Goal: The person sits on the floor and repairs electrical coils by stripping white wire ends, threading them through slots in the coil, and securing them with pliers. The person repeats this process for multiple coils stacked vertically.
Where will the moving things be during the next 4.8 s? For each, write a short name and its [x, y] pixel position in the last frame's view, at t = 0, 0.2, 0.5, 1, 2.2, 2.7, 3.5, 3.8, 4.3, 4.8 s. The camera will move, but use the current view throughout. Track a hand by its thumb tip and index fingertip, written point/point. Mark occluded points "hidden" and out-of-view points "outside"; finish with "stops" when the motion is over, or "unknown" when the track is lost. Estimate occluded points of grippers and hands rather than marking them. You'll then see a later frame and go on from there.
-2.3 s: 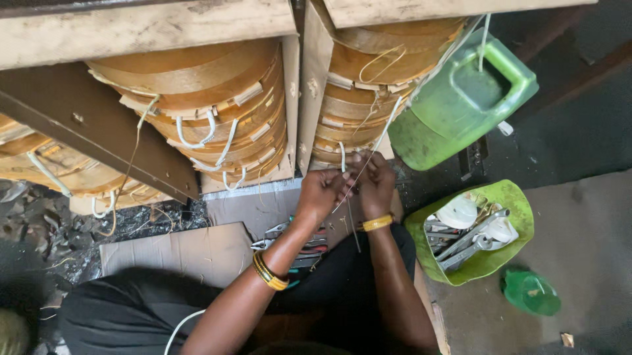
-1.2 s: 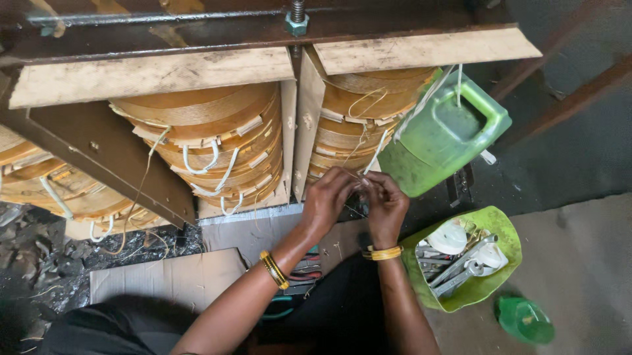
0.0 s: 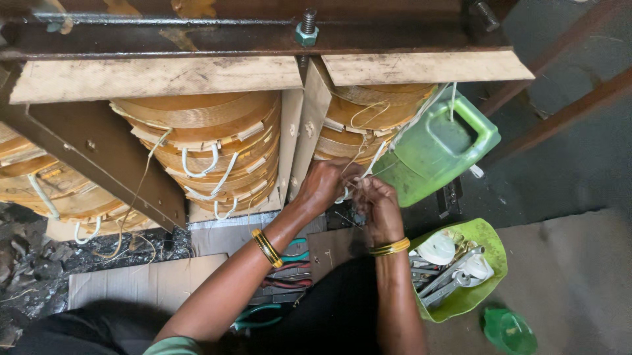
right hand: [364, 179]/[357, 183] [367, 182]/[359, 180] [366, 187]/[369, 181] [365, 179]/[357, 184] [363, 179]/[363, 177] [365, 184]/[367, 179] [361, 183]/[359, 184] [369, 185]/[375, 185] [383, 184]/[389, 185] [376, 178]/[372, 186]

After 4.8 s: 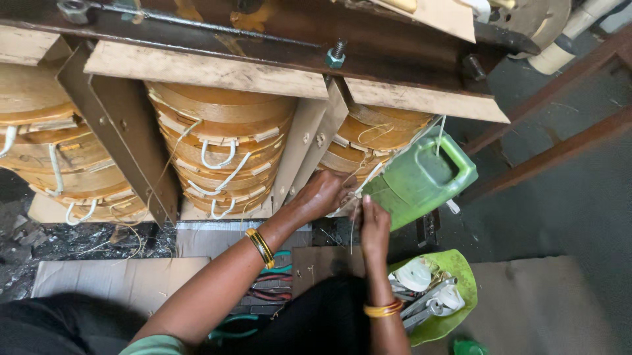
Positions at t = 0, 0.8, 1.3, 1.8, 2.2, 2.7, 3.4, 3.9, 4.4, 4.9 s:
teal-handled cutting pliers: [231, 327] [231, 327] [231, 327] [231, 327] [231, 327] [333, 239] [348, 219] [297, 284] [266, 308] [232, 335]
white-sleeved coil lead wire: [369, 177] [370, 178] [370, 179] [376, 179] [367, 180] [352, 182] [355, 180] [355, 182] [360, 181] [355, 183]
left hand: [348, 193]/[354, 184] [350, 191]/[353, 183] [350, 191]/[352, 185] [352, 194]/[352, 188] [347, 201]/[352, 184] [349, 200]/[346, 191] [350, 199]/[348, 190] [357, 201]/[347, 194] [339, 203]/[342, 201] [341, 204]/[341, 194]
right hand: [365, 196]/[361, 203] [353, 206]/[364, 202] [362, 204]/[374, 197] [377, 204]/[356, 213] [218, 326]/[217, 307] [306, 246]/[306, 238] [328, 219]/[324, 217] [287, 265]/[282, 269] [231, 293]/[235, 284] [222, 310]/[219, 297]

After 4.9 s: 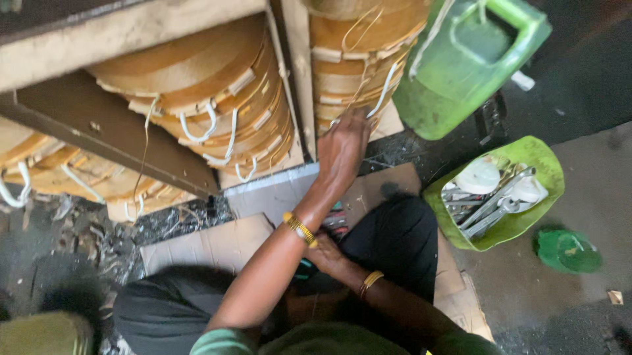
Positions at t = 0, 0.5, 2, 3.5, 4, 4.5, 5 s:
teal-handled cutting pliers: [304, 268] [268, 258] stops
small scraping knife: hidden hidden hidden [396, 97] [400, 56] hidden hidden
left hand: [366, 123]/[364, 112] [362, 93]/[377, 75] [334, 114]/[348, 98] [353, 144]/[346, 112] [389, 90]/[391, 94] [386, 105]/[399, 109] [375, 123]/[387, 135]
right hand: [288, 251]/[283, 240] [311, 250]/[306, 241] [371, 91]/[369, 83] [422, 114]/[402, 89] [426, 67]/[413, 53] [414, 80]/[408, 69] [401, 115]/[392, 103]

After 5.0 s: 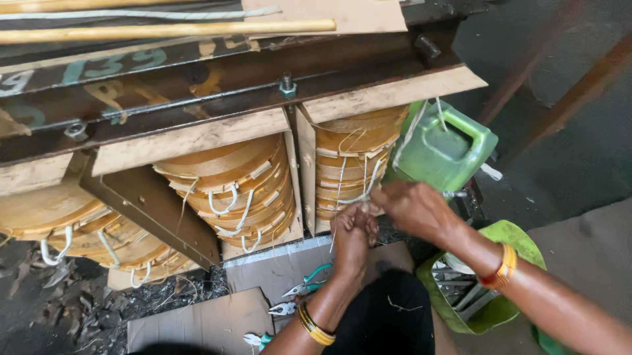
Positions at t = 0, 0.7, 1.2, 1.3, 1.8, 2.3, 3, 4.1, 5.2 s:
teal-handled cutting pliers: [260, 340] [260, 340] [260, 340] [243, 339] [261, 330] [252, 333] [276, 317] [268, 342] [279, 341]
white insulating sleeve: hidden hidden outside outside outside outside outside outside [220, 353]
left hand: [369, 208]/[380, 218] [344, 251]/[342, 256] outside outside [223, 333]/[229, 317] [229, 332]/[240, 310] [231, 322]/[248, 300] [214, 307]/[223, 280] [221, 303]/[225, 276]
right hand: [391, 202]/[383, 192] outside [283, 344]/[277, 326] outside/[267, 332] [278, 339]/[278, 330] [263, 336]/[262, 329] [279, 325]/[277, 322] outside/[253, 345] outside/[253, 354]

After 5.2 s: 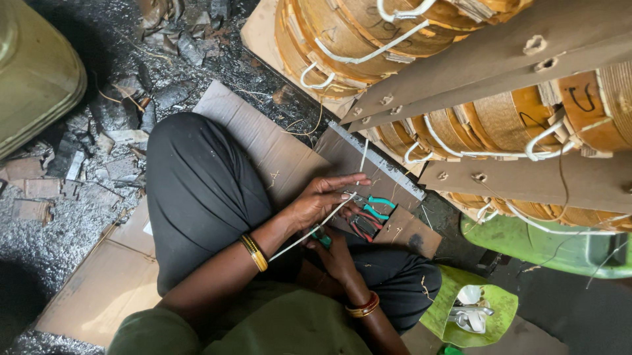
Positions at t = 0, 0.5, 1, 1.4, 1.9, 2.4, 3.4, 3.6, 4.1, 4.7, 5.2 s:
white insulating sleeve: [312, 231] [306, 220] [401, 233] [501, 247] [458, 258] [489, 238] [487, 237] [496, 231] [537, 222] [544, 224] [549, 229]
short white sleeve piece: [363, 158] [354, 150] [417, 247] [458, 273] [445, 267] [446, 266] [458, 266] [479, 250] [536, 239] [556, 237] [564, 248]
left hand: [348, 198]/[363, 176] [338, 186]/[350, 175] [386, 220]/[411, 226] [513, 270]/[515, 265] [474, 271]/[463, 266] [502, 258]/[498, 253] [501, 255]/[498, 248] [512, 249]/[509, 243] [555, 243]/[550, 229] [566, 241]/[555, 234] [572, 248]/[566, 240]
right hand: [308, 244]/[309, 237] [304, 243]/[311, 224] [415, 249]/[420, 239] [457, 274]/[473, 256] [447, 267]/[457, 252] [451, 266]/[460, 247] [464, 269]/[469, 247] [486, 253]/[488, 238] [513, 250]/[503, 241] [512, 260]/[501, 253] [531, 276]/[518, 273]

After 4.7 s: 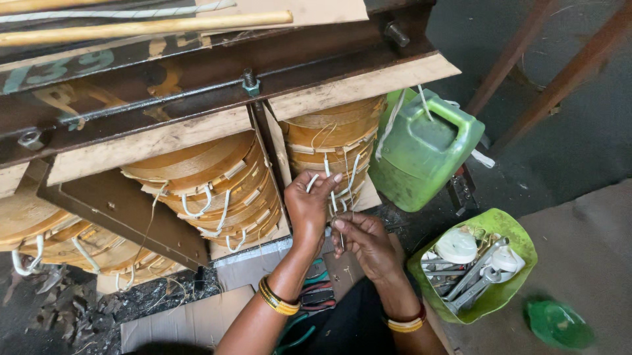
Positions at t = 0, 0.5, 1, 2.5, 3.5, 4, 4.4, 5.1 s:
white insulating sleeve: [312, 183] [309, 185] [318, 193] [349, 251] [368, 243] [359, 196] [359, 170] [359, 166]
short white sleeve piece: [329, 180] [334, 183] [329, 168] stops
left hand: [338, 174]/[332, 177] [337, 177]/[336, 175] [335, 177]/[345, 190] [352, 194]/[359, 190] [353, 194]/[360, 189] [353, 169]/[357, 169] [352, 171]/[365, 162] [356, 172]/[371, 171]
right hand: [341, 220]/[333, 224] [351, 219]/[345, 226] [345, 221]/[339, 228] [354, 228]/[353, 218] [359, 216]/[359, 211] [363, 189]/[361, 193] [367, 185]/[356, 186] [375, 191]/[371, 200]

